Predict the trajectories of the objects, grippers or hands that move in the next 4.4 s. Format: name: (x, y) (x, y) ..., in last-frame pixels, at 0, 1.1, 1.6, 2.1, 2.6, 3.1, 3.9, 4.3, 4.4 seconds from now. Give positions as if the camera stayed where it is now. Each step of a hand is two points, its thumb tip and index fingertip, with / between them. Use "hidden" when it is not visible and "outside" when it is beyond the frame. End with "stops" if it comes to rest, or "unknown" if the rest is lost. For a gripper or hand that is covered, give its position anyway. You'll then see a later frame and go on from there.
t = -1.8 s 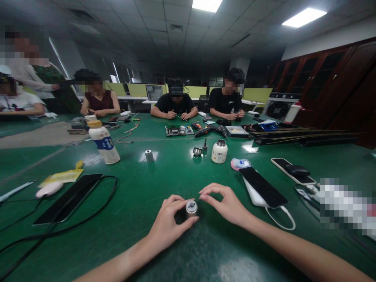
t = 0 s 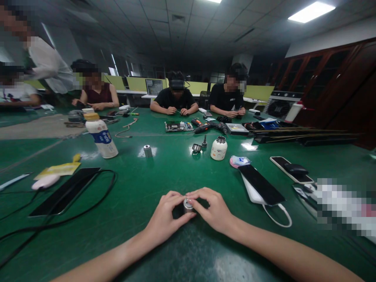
left hand: (193, 213)/(192, 205) (173, 191)/(175, 189) (190, 201)/(191, 200) (190, 202)/(194, 194) (192, 202)/(194, 193) (190, 197)/(190, 186) (191, 199)/(190, 187) (191, 202)/(194, 190) (190, 201)/(193, 188)
right hand: (189, 202)/(186, 202) (186, 216)/(188, 204) stops

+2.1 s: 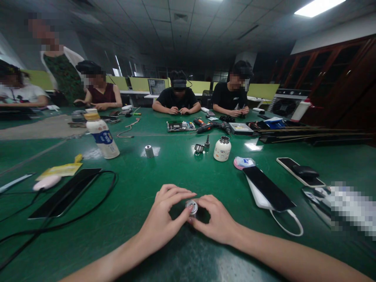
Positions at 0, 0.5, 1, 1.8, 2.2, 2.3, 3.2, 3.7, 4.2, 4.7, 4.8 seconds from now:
left hand: (192, 207)/(196, 197) (195, 206)/(197, 196) (192, 201)/(192, 189) (193, 203)/(192, 190) (193, 206)/(196, 193) (193, 205)/(195, 191) (181, 199)/(182, 185) (195, 205)/(194, 189) (194, 205)/(194, 187) (185, 196)/(186, 183) (183, 200)/(185, 185)

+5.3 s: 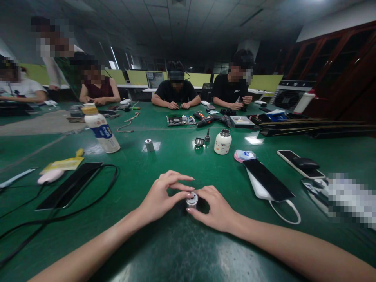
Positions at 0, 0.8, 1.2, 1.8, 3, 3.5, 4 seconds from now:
left hand: (191, 193)/(193, 180) (194, 201)/(199, 184) (194, 198)/(196, 184) (184, 186)/(183, 179) (185, 187)/(183, 178) (182, 185)/(181, 178) (193, 199)/(192, 188)

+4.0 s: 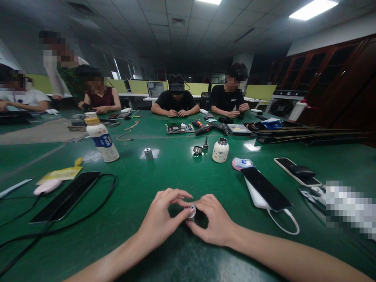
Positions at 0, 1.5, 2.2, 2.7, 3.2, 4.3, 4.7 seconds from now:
left hand: (191, 209)/(190, 198) (189, 206)/(188, 203) (189, 206)/(186, 205) (189, 207)/(181, 205) (176, 200)/(171, 186) (191, 205)/(194, 207) (191, 203)/(194, 207)

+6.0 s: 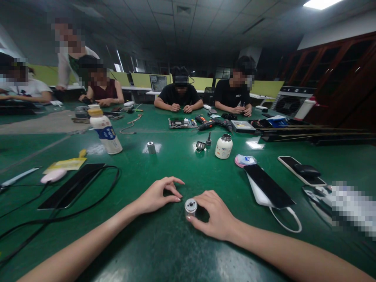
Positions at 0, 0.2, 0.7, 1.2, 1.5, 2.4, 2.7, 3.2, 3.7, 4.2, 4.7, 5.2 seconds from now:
left hand: (181, 200)/(184, 184) (182, 202)/(185, 184) (196, 206)/(197, 190) (196, 208)/(193, 188) (194, 205)/(186, 193) (180, 192)/(183, 188) (179, 194)/(180, 191) (193, 204)/(194, 202) (193, 213)/(197, 194) (195, 215)/(196, 193) (196, 214)/(198, 197) (197, 215)/(198, 198)
right hand: (189, 219)/(190, 211) (189, 219)/(190, 211) (189, 218)/(190, 210) (185, 220)/(194, 209) (186, 221)/(193, 207) (187, 223)/(192, 208) (189, 222)/(193, 205) (190, 219)/(193, 206) (198, 218)/(195, 193) (192, 204)/(190, 202) (212, 211)/(209, 207) (194, 206)/(193, 203)

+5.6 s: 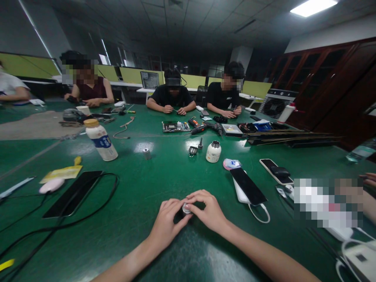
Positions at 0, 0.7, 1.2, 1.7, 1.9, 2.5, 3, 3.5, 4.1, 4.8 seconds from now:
right hand: (186, 206)/(185, 205) (191, 204)/(198, 205) (198, 200)/(207, 205) (198, 200)/(209, 209) (186, 205)/(199, 214) (185, 206)/(196, 211) (204, 213)/(217, 220) (187, 204)/(202, 212) (186, 204)/(200, 210) (202, 205)/(214, 214)

